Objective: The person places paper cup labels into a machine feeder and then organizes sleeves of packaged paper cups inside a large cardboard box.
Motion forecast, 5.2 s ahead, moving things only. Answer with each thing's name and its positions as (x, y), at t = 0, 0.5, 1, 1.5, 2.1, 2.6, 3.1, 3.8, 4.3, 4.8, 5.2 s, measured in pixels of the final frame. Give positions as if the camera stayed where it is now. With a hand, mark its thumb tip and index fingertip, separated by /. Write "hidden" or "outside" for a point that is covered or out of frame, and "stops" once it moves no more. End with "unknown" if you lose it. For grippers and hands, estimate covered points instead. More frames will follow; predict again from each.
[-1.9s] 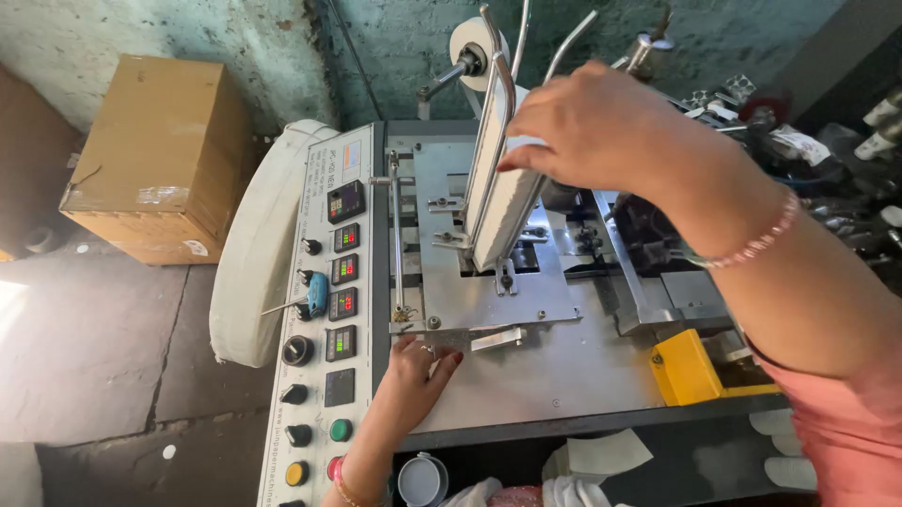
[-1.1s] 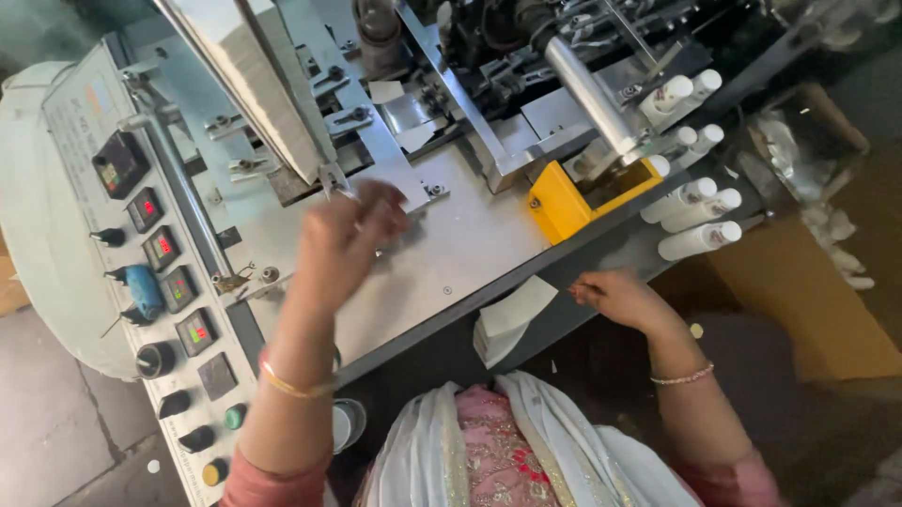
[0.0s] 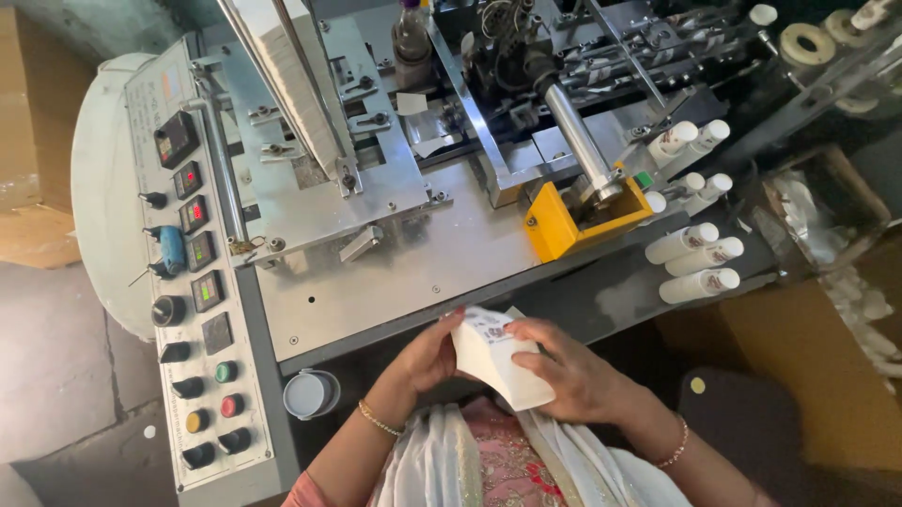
stack of printed paper cup blanks: (499, 355) (467, 241) (435, 241) (435, 241) (435, 241) (435, 241) (443, 237) (399, 244) stops
bundle of printed paper cup blanks: hidden hidden (401, 210) (346, 339) (359, 365) (309, 325) (341, 297) (224, 300) stops
bundle of printed paper cup blanks: hidden hidden hidden hidden hidden hidden hidden (418, 292) (414, 373) (416, 364) (386, 323)
left hand: (457, 308)/(486, 318) (459, 237)/(433, 215) (416, 273)/(421, 281) (415, 361)/(422, 353) (430, 379)/(420, 352) (400, 333)/(402, 338) (377, 293)/(374, 288) (414, 314)/(414, 304) (426, 402)/(415, 378) (425, 380)/(418, 358) (399, 347)/(396, 325)
right hand: (521, 394)/(517, 355) (495, 265)/(497, 248) (485, 252)/(498, 237) (444, 362)/(445, 343) (406, 364)/(419, 340) (398, 333)/(407, 304) (470, 263)/(473, 241) (431, 318)/(428, 297) (435, 369)/(429, 357) (399, 339)/(427, 340) (384, 325)/(408, 310)

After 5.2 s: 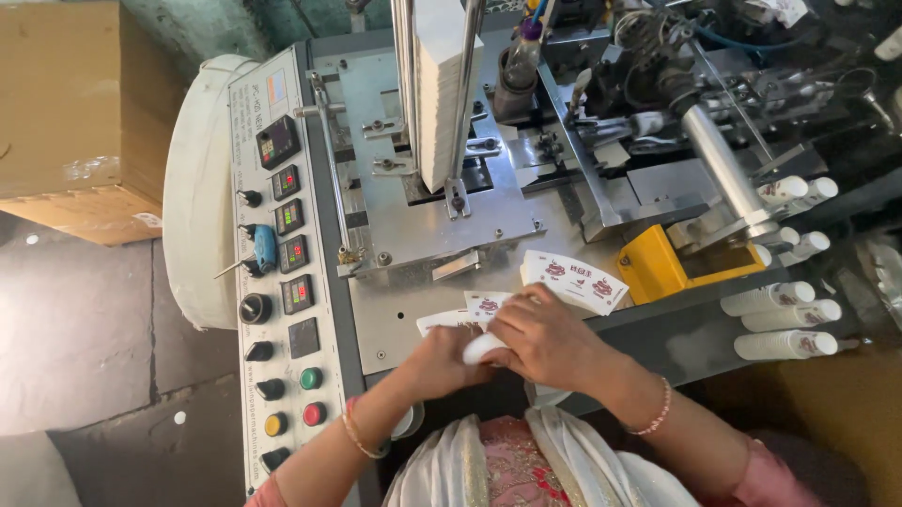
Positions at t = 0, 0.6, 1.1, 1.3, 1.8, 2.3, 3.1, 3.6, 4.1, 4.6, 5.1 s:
stack of printed paper cup blanks: (574, 282) (574, 282) (574, 282) (574, 282) (554, 276) (549, 273) (575, 279) (575, 279) (575, 279) (575, 279) (558, 279)
bundle of printed paper cup blanks: (440, 324) (471, 335) (478, 334) (488, 332) (491, 331) (494, 331) (482, 331) (482, 331) (482, 331) (489, 336) (495, 325)
loose printed paper cup blank: (488, 304) (482, 305) (535, 271) (558, 257) (561, 275) hidden hidden hidden hidden hidden hidden
bundle of printed paper cup blanks: hidden hidden hidden hidden hidden hidden (514, 375) (511, 387) (487, 368) (489, 331) hidden
left hand: (492, 374)/(485, 350) (463, 358)/(452, 317) (460, 358)/(452, 317) (468, 356)/(462, 315) (470, 352)/(462, 311) (483, 357)/(463, 323) (504, 398)/(506, 383) (512, 408)/(502, 374) (486, 382)/(483, 365) (490, 362)/(472, 316) (490, 340)/(468, 297)
right hand: (487, 352)/(509, 338) (499, 317)/(511, 306) (553, 271)/(562, 266) (574, 255)/(588, 253) (558, 317)/(568, 288) (555, 296)/(562, 275) (538, 396)/(534, 372) (536, 384)/(519, 371) (483, 347)/(507, 353) (495, 325)/(494, 310) (567, 296)/(573, 276)

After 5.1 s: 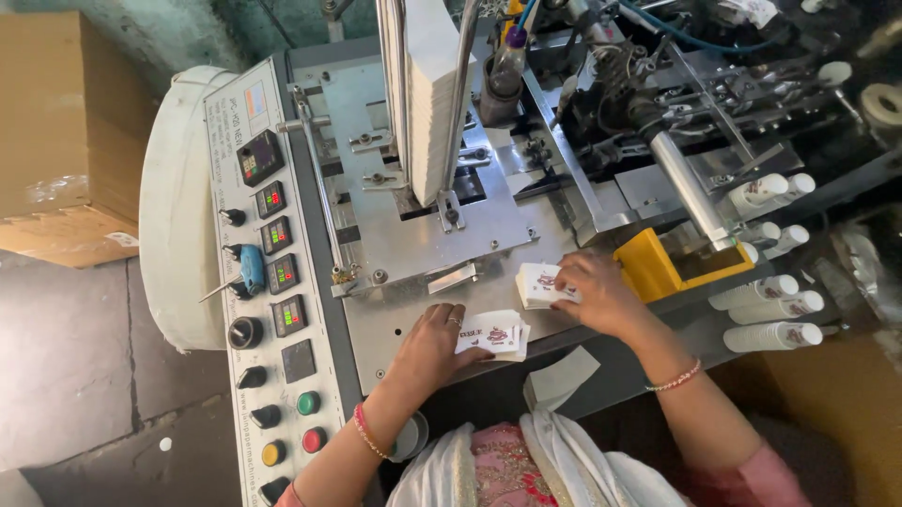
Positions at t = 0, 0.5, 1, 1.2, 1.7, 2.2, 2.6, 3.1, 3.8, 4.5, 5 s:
bundle of printed paper cup blanks: (490, 337) (467, 337) (467, 337) (467, 337) (467, 337) (479, 341) (487, 335) (482, 349) (482, 349) (482, 349) (481, 367)
bundle of printed paper cup blanks: hidden (517, 372) (503, 402) (511, 393) (490, 365) (478, 335) hidden hidden hidden hidden hidden
bundle of printed paper cup blanks: hidden hidden hidden hidden hidden hidden hidden (512, 384) (504, 399) (470, 323) (478, 349)
left hand: (485, 351)/(461, 308) (506, 398)/(507, 386) (522, 433)/(507, 411) (513, 415)/(502, 381) (491, 382)/(491, 360) (483, 364)/(457, 320) (474, 342)/(451, 308) (509, 413)/(509, 407) (512, 425)/(494, 397) (476, 351)/(468, 329) (475, 374)/(461, 323)
right hand: (559, 302)/(564, 281) (543, 394)/(545, 370) (539, 414)/(522, 395) (520, 413)/(509, 373) (487, 352)/(508, 346) (485, 331)/(482, 307) (560, 305)/(563, 285) (537, 423)/(534, 396) (531, 403)/(520, 387) (476, 343)/(490, 306) (494, 376)/(486, 321)

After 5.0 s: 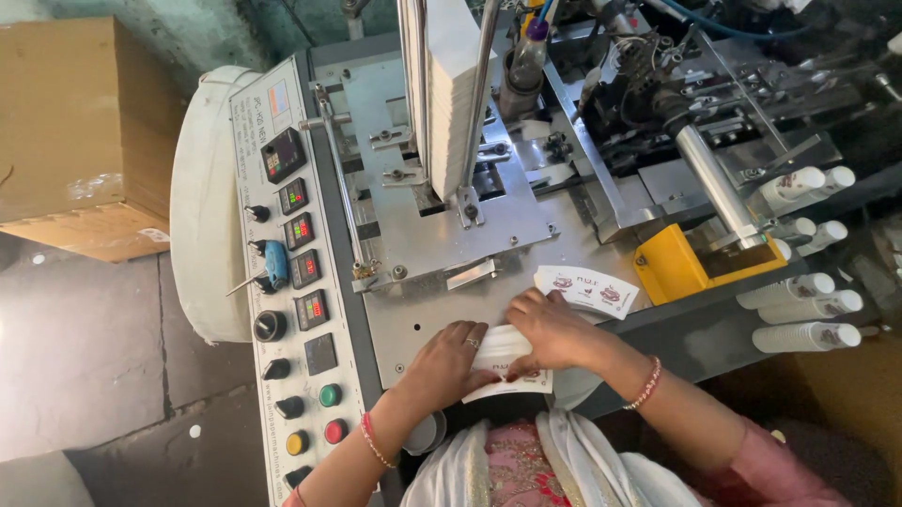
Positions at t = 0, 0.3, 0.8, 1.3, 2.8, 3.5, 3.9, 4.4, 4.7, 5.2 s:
stack of printed paper cup blanks: (586, 290) (586, 290) (586, 290) (586, 290) (586, 290) (586, 290) (573, 292) (627, 303) stops
bundle of printed paper cup blanks: (505, 366) (502, 343) (500, 332) (492, 346) outside outside hidden hidden hidden hidden
bundle of printed paper cup blanks: hidden hidden hidden hidden hidden hidden hidden (535, 352) (574, 278) (544, 337)
left hand: (498, 372)/(483, 321) (497, 364)/(482, 323) (479, 356)/(476, 314) (470, 362)/(470, 312) (419, 289)/(437, 297) (445, 321)/(447, 327) (492, 343)/(489, 342) (537, 378)/(536, 370) (513, 352)/(514, 353) (522, 362)/(518, 361)
right hand: (516, 375)/(508, 320) (511, 368)/(507, 318) (513, 362)/(498, 295) (488, 387)/(480, 304) (616, 33)/outside (568, 186)/(574, 172) (584, 310)/(586, 288) (561, 383)/(568, 367) (590, 305)/(600, 292) (566, 361)/(581, 351)

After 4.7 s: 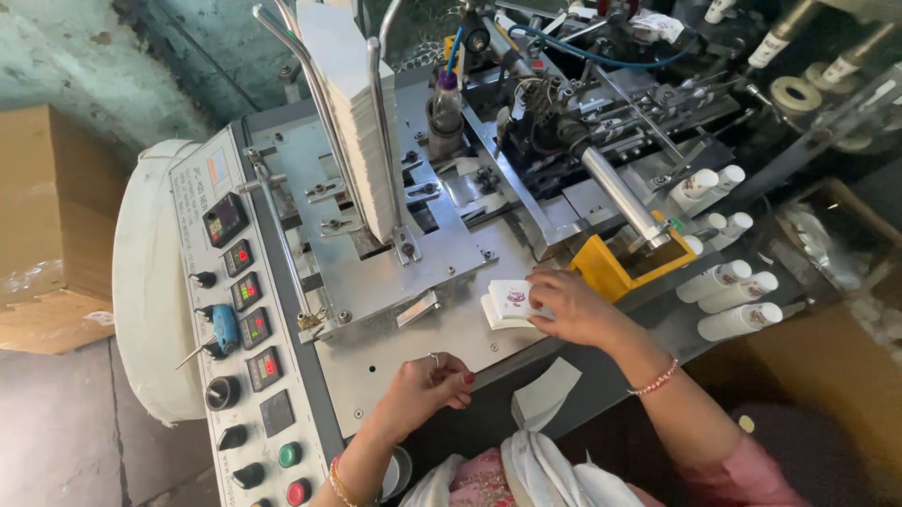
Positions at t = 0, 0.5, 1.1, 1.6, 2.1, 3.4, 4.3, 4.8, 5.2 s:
stack of printed paper cup blanks: (510, 310) (510, 310) (510, 310) (497, 305) (522, 304) (522, 304) (508, 306) (529, 300) (529, 300)
bundle of printed paper cup blanks: (514, 297) (488, 358) (519, 295) (503, 301) (474, 377) (455, 371) (443, 364) (428, 366) (428, 366)
left hand: (465, 377)/(467, 378) (471, 385)/(470, 385) (381, 165)/(387, 163) (429, 335)/(435, 341) (478, 398)/(480, 398) (453, 388)/(452, 389) (418, 352)/(417, 350) (478, 416)/(479, 413) (483, 446)/(482, 424)
right hand: (533, 321)/(540, 307) (512, 377)/(523, 365) (532, 318)/(542, 305) (520, 324)/(523, 307) (501, 403)/(503, 384) (462, 388)/(474, 364) (530, 324)/(534, 309) (505, 406)/(510, 385) (506, 429)/(506, 418)

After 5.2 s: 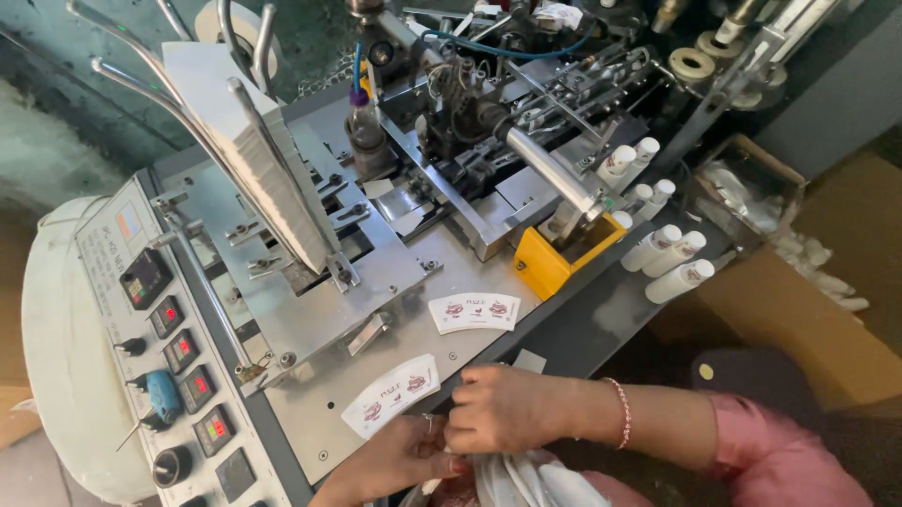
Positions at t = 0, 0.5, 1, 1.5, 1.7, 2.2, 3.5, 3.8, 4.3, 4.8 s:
stack of printed paper cup blanks: (474, 313) (474, 313) (474, 313) (459, 310) (467, 312) (438, 417) (406, 412) (379, 379) (404, 379) (394, 377)
bundle of printed paper cup blanks: (390, 394) (390, 394) (398, 388) (405, 383) (405, 380) (377, 391) (377, 391) (391, 401) (408, 380) (399, 380)
bundle of printed paper cup blanks: (442, 419) (437, 429) (392, 380) hidden hidden hidden hidden hidden hidden hidden
left hand: (458, 467)/(455, 443) (449, 441)/(441, 411) (392, 409)/(393, 396) (403, 413)/(374, 378) (402, 395)/(375, 374) (447, 444)/(440, 437) (421, 427)/(412, 404) (382, 392)/(367, 373) (398, 398)/(386, 367) (405, 392)/(389, 367)
right hand: (477, 444)/(475, 433) (425, 422)/(451, 401) (407, 398)/(385, 354) (453, 332)/(459, 323) (476, 333)/(482, 318) (470, 449)/(479, 416) (399, 402)/(418, 382) (402, 387)/(390, 358) (417, 393)/(408, 359) (405, 399)/(382, 351)

